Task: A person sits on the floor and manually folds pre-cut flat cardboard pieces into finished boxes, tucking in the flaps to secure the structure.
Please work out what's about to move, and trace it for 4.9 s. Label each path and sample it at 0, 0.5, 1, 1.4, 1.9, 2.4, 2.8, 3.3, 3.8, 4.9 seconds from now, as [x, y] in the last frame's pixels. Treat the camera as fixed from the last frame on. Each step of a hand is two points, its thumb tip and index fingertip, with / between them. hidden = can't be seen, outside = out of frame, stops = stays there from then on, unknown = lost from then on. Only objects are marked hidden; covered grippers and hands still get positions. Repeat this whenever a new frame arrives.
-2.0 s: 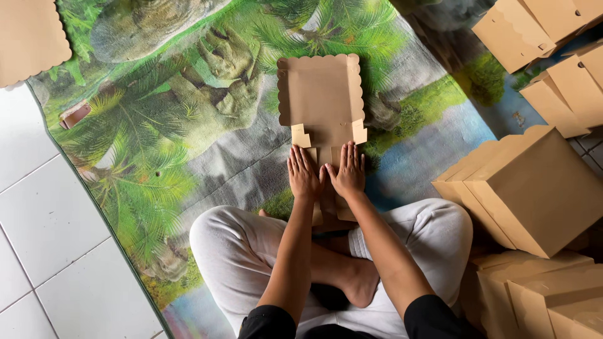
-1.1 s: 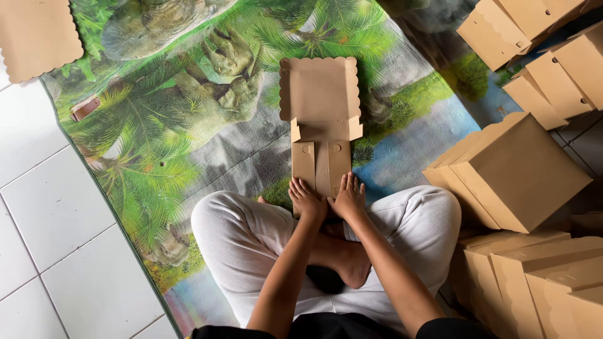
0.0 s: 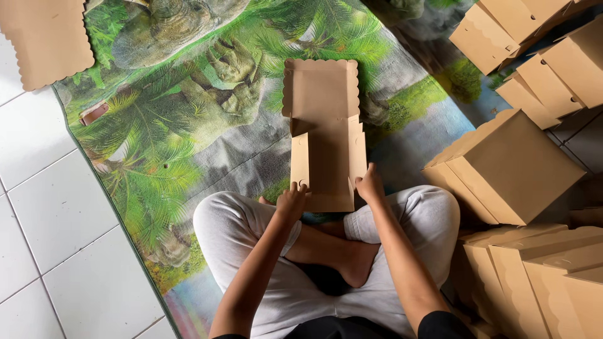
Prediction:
brown cardboard box with scalloped lid: [323, 133] [324, 132] [319, 117] [312, 126] [309, 132] [307, 130] [304, 127] stops
left hand: [298, 201]/[302, 191] [304, 197]/[308, 192] [283, 165]/[281, 163] [277, 172]/[264, 156] [337, 204]/[327, 197] [325, 193]/[326, 196] [328, 189]/[326, 192] [328, 185]/[327, 190] [324, 185]/[325, 184] [325, 189]/[328, 183]
right hand: [359, 178]/[369, 166] [352, 181]/[360, 187] [354, 171]/[358, 170] [332, 180]/[342, 177] [326, 187]/[334, 189] [330, 192]/[335, 195] [332, 184]/[342, 188] [331, 184]/[339, 188] [331, 187]/[332, 191] [325, 189]/[330, 193]

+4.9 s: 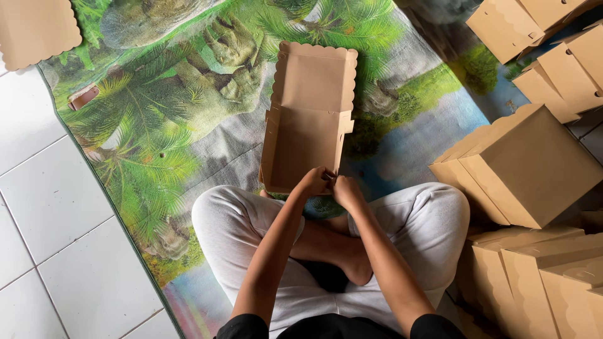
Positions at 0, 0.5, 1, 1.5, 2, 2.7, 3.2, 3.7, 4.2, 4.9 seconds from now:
brown cardboard box with scalloped lid: [309, 116] [321, 120] [323, 120] [323, 119] [325, 117] [326, 116] [326, 115] [327, 116] [329, 117] [328, 124]
left hand: [330, 183]/[334, 177] [274, 195]/[278, 187] [292, 183]/[297, 182] [293, 182]/[293, 186] [299, 181]/[293, 185] [300, 181]/[294, 184] [300, 178]/[296, 182] [305, 175]/[297, 177] [297, 181]/[291, 175] [296, 134]/[293, 130]
right hand: [330, 183]/[336, 188] [353, 181]/[370, 176] [297, 195]/[304, 188] [297, 180]/[303, 190] [305, 182]/[304, 183] [302, 183]/[302, 185] [303, 184]/[306, 182] [304, 184]/[304, 180] [347, 165]/[351, 147] [363, 137]/[367, 135]

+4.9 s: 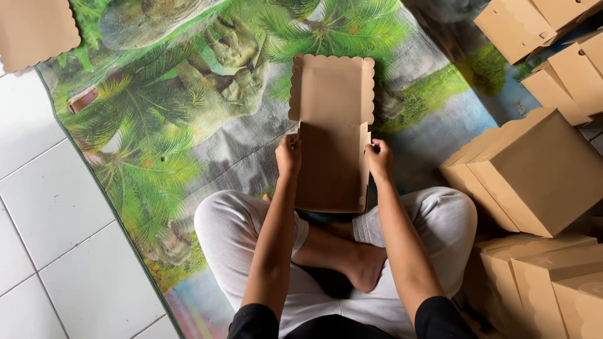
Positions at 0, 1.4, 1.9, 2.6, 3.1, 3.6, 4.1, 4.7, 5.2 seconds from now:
brown cardboard box with scalloped lid: [331, 130] [331, 133] [331, 130] [329, 147] [326, 145] stops
left hand: [298, 140]/[295, 136] [300, 153]/[303, 138] [300, 127]/[298, 131] [300, 134]/[291, 143] [297, 139]/[282, 124] [349, 167]/[346, 165] [347, 170]/[344, 171] [344, 171]/[338, 172] [348, 171]/[342, 174]
right hand: [367, 144]/[371, 141] [349, 145]/[358, 144] [366, 117]/[357, 125] [357, 135]/[359, 138] [344, 143]/[351, 147] [337, 152]/[342, 159] [353, 173]/[349, 176] [350, 171]/[347, 174] [350, 167]/[347, 174]

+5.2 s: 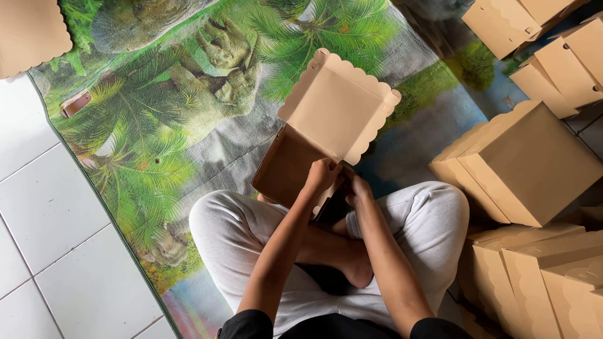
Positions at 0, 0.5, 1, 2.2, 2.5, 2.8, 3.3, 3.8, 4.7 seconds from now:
brown cardboard box with scalloped lid: [316, 140] [316, 140] [316, 139] [316, 138] [319, 139] [318, 140] [315, 142] [330, 134] [325, 137]
left hand: [341, 168]/[336, 171] [341, 168]/[338, 170] [342, 166]/[341, 169] [340, 164]/[337, 163] [341, 164]/[337, 165] [339, 164]/[335, 168] [337, 166]/[337, 173] [301, 149]/[305, 145] [292, 143]/[291, 142]
right hand: [344, 165]/[341, 171] [345, 161]/[341, 168] [344, 159]/[342, 167] [343, 165]/[341, 168] [343, 167]/[342, 169] [344, 169]/[345, 170] [338, 162]/[340, 167] [352, 152]/[354, 160] [293, 148]/[294, 147]

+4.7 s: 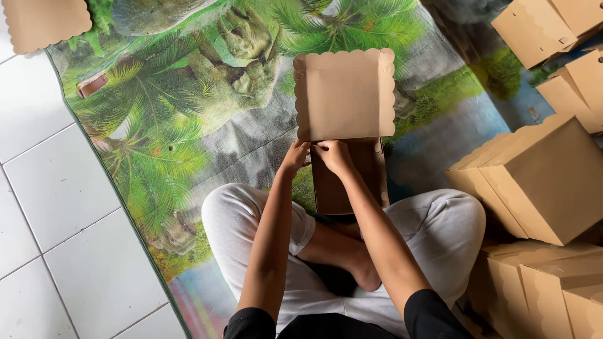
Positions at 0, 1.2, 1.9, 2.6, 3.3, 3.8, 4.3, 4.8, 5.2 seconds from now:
brown cardboard box with scalloped lid: [346, 137] [344, 136] [344, 137] [346, 137] [347, 136] [353, 130] [361, 198] [343, 233] [338, 238]
left hand: [311, 142]/[309, 140] [308, 150]/[304, 157] [310, 151]/[307, 156] [314, 151]/[311, 145] [297, 118]/[303, 121] [320, 97]/[319, 112] [323, 146]/[321, 160] [316, 145]/[309, 166] [394, 160]/[383, 146]
right hand: [313, 147]/[314, 146] [318, 149]/[317, 153] [314, 152]/[316, 150] [315, 156]/[318, 150] [387, 113]/[382, 117] [383, 101]/[382, 109] [420, 119]/[412, 140] [420, 155]/[410, 173] [402, 165]/[397, 165]

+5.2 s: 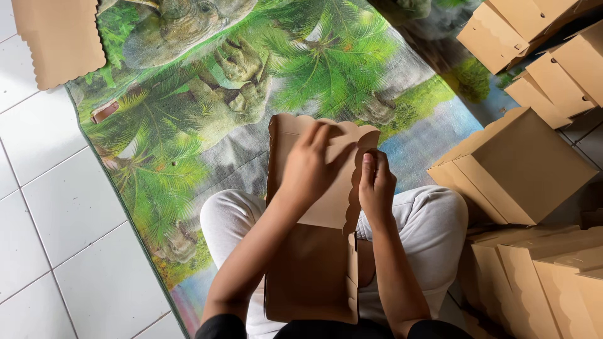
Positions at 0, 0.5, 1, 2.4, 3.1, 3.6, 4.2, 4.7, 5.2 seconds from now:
brown cardboard box with scalloped lid: [316, 221] [316, 221] [317, 222] [316, 220] [318, 219] [320, 221] [336, 220] [340, 222] [341, 222]
left hand: [355, 145]/[344, 133] [369, 146]/[360, 149] [375, 168]/[370, 167] [378, 169]/[374, 165] [374, 168]/[372, 166] [364, 169]/[364, 160] [282, 146]/[282, 122] [298, 168]/[303, 142] [296, 167]/[295, 166]
right hand: [369, 154]/[366, 156] [383, 169]/[387, 164] [385, 169]/[384, 172] [378, 170]/[379, 171] [369, 172]/[380, 169] [386, 163]/[392, 161] [393, 136]/[389, 129] [313, 153]/[316, 162] [315, 162]/[313, 165]

